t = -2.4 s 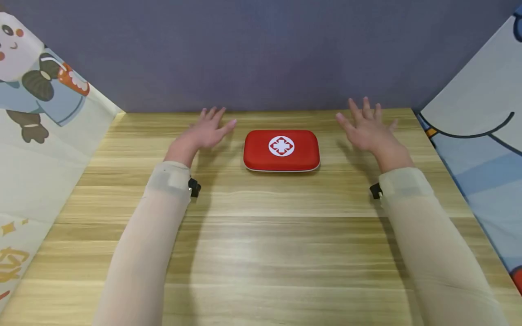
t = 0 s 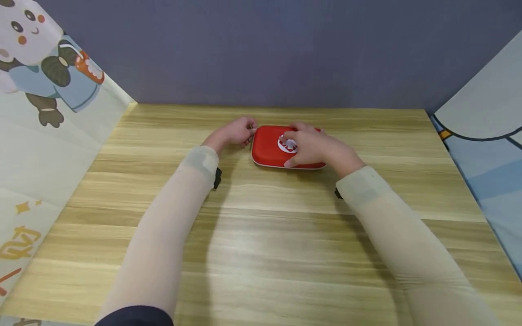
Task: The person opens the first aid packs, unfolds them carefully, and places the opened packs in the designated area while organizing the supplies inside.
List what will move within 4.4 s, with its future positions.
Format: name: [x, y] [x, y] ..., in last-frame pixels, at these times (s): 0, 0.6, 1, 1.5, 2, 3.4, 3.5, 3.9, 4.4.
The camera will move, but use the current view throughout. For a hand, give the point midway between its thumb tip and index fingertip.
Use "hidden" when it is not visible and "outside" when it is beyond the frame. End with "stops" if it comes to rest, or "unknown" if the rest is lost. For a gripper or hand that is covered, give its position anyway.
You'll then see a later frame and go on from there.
left hand: [257, 132] [252, 136] [249, 143] [248, 149] [249, 146] [264, 142] stops
right hand: [285, 152] [285, 153] [285, 150] [285, 147] [282, 145] [283, 163] stops

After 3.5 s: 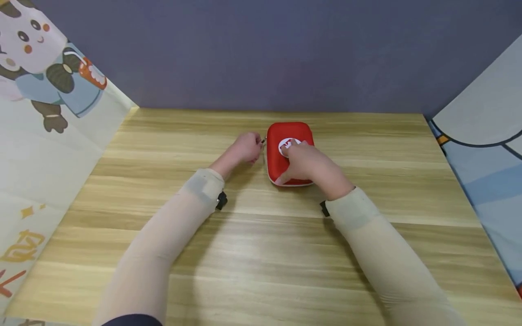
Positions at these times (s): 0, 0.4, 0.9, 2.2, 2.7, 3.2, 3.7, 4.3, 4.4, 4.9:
red zippered first aid case: [291, 154] [290, 154] [291, 154] [290, 154] [291, 154] [292, 154] [293, 155] [300, 158] stops
left hand: [262, 147] [263, 147] [262, 147] [262, 153] [263, 166] [264, 184] [266, 194] [269, 195] [266, 190] [257, 175]
right hand: [281, 168] [281, 168] [282, 166] [281, 166] [282, 166] [282, 167] [281, 168] [281, 167] [290, 164] [298, 169]

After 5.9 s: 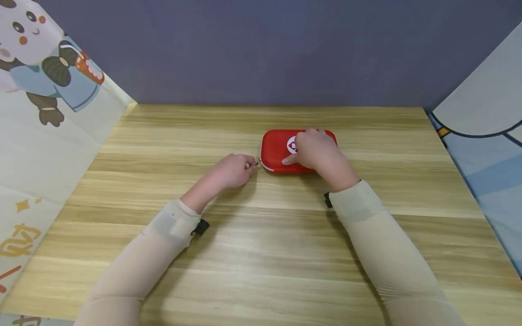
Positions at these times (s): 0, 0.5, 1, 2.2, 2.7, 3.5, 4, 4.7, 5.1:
red zippered first aid case: [299, 151] [299, 151] [299, 151] [292, 148] [295, 149] [291, 147] [275, 155] [283, 152] [284, 155]
left hand: [257, 171] [259, 174] [266, 181] [269, 147] [276, 157] [270, 161] [246, 157] [243, 161] [243, 160]
right hand: [295, 159] [295, 158] [294, 158] [302, 151] [281, 163] [275, 158] [293, 136] [328, 152] [331, 166]

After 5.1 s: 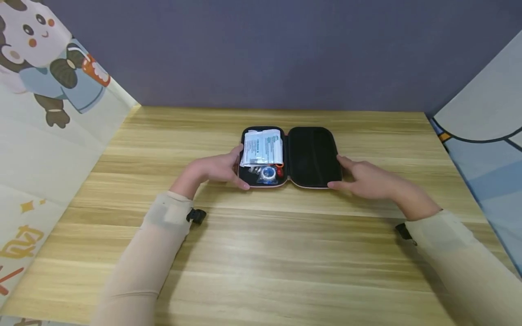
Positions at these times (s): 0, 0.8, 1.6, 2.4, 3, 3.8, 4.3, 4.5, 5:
white gauze packet with green print: [263, 148] [261, 147] [296, 126] [320, 146] [308, 149] [305, 150] [302, 147] stops
teal and white bandage packet: hidden hidden [271, 149] [271, 149] [271, 149] [271, 149] [269, 151] [269, 152] [284, 134]
right hand: [336, 170] [276, 160] [313, 110] [330, 127] [322, 134] [306, 140] [272, 160] [272, 161] [287, 134]

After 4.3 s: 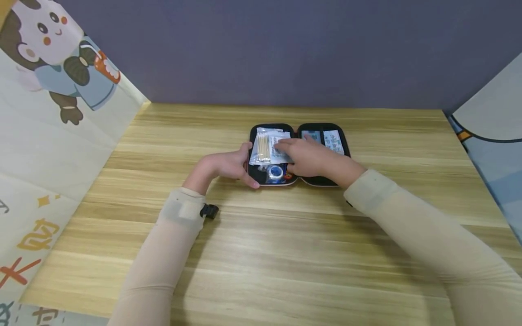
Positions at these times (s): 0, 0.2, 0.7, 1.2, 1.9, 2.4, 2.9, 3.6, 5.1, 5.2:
teal and white bandage packet: [280, 148] [280, 149] [296, 131] [353, 144] [348, 169] [329, 170] [328, 171] [327, 171] [317, 168] [317, 168]
right hand: [282, 157] [282, 158] [299, 130] [365, 136] [361, 162] [345, 163] [340, 166] [342, 168] [331, 156] [319, 144]

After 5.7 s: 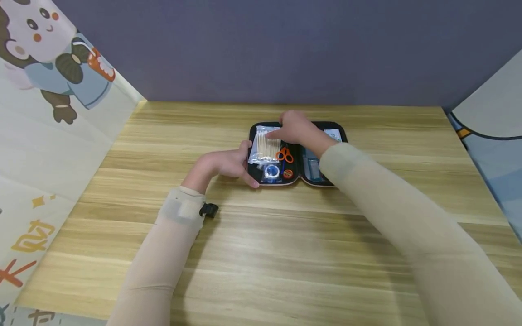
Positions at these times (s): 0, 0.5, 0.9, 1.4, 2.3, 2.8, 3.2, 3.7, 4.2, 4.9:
packet of cotton swabs: [266, 145] [266, 144] [272, 129] [318, 103] [337, 130] [347, 144] [345, 142] [343, 144] [324, 147] [323, 148]
right hand: [276, 132] [279, 136] [279, 116] [317, 79] unknown

